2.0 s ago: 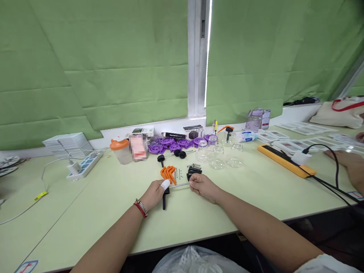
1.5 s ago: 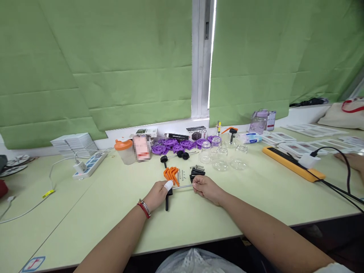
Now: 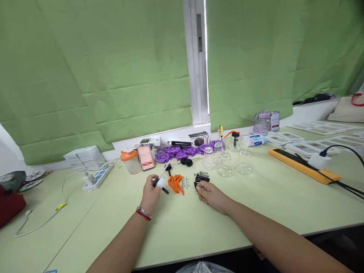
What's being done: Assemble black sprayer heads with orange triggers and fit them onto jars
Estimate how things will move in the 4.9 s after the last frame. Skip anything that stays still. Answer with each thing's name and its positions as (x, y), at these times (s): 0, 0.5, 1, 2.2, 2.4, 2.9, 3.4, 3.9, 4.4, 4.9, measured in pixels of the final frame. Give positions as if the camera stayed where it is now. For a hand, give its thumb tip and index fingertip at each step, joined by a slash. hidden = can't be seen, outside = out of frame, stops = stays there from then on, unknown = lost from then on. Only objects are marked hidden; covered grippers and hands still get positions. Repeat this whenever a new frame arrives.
black sprayer head with thin tube: (157, 184) (160, 176) (162, 173) (158, 170) stops
black plastic plunger rod: hidden hidden hidden (199, 188) (192, 188) (189, 194) (187, 189) stops
left hand: (164, 179)/(161, 178) (160, 170)/(156, 172) (163, 169)/(159, 169) (179, 177)/(176, 174) (190, 189)/(190, 180) (190, 189)/(188, 190) (193, 193)/(189, 192) (192, 196)/(190, 196) stops
right hand: (195, 187)/(199, 193) (196, 188)/(199, 194) (196, 188)/(198, 194) (204, 192)/(202, 191) (197, 191)/(195, 191) (205, 170)/(202, 172) (203, 177)/(201, 179) (204, 174)/(202, 175) (206, 179)/(203, 179) (205, 179)/(202, 179)

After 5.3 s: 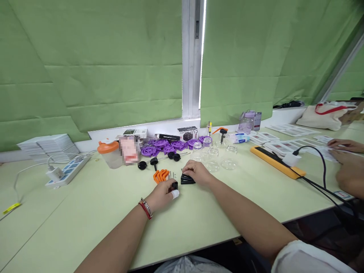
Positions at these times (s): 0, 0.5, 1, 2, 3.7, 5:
black plastic plunger rod: (175, 186) (174, 186) (174, 185) (174, 186) (172, 186) (169, 201)
left hand: (179, 193)/(176, 192) (179, 192)/(180, 188) (179, 192)/(177, 190) (179, 192)/(175, 192) (180, 193)/(178, 190) (167, 198)/(167, 197)
right hand: (185, 172)/(182, 174) (177, 181)/(173, 183) (178, 178)/(174, 179) (196, 166)/(191, 166) (177, 191)/(170, 184) (189, 184)/(188, 183)

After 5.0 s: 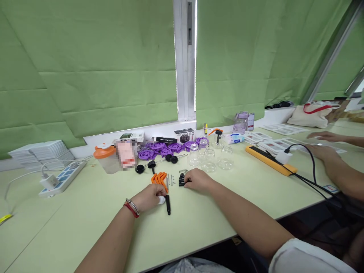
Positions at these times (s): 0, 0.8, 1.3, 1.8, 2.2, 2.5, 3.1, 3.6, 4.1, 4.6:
black plastic plunger rod: (183, 183) (177, 189) (176, 193) (174, 193) (174, 192) (174, 192) (174, 192) (175, 196) (175, 194) (174, 191)
left hand: (165, 201)/(165, 200) (173, 184)/(174, 184) (174, 187)/(177, 186) (174, 188)/(177, 186) (175, 190)/(177, 188) (175, 190)/(177, 187) (176, 190)/(177, 188) (176, 190)/(177, 191) (176, 189)/(177, 189) (176, 190)/(176, 187)
right hand: (186, 186)/(186, 185) (178, 186)/(178, 187) (188, 173)/(185, 173) (187, 174)/(185, 175) (187, 174)/(185, 176) (187, 174)/(185, 175) (176, 182)/(173, 184) (174, 186)/(171, 189) (175, 184)/(171, 187) (188, 167)/(183, 166)

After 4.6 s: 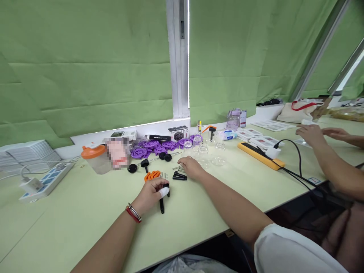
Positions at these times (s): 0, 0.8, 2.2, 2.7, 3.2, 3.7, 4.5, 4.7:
black plastic plunger rod: (168, 190) (168, 191) (168, 191) (168, 191) (168, 192) (168, 193) (168, 194) (169, 198)
right hand: (182, 164)/(177, 164) (177, 169)/(173, 171) (170, 176)/(168, 168) (167, 183)/(166, 178) (167, 184)/(166, 180) (166, 185)/(166, 185) (172, 204)/(165, 188) (172, 208)/(170, 192)

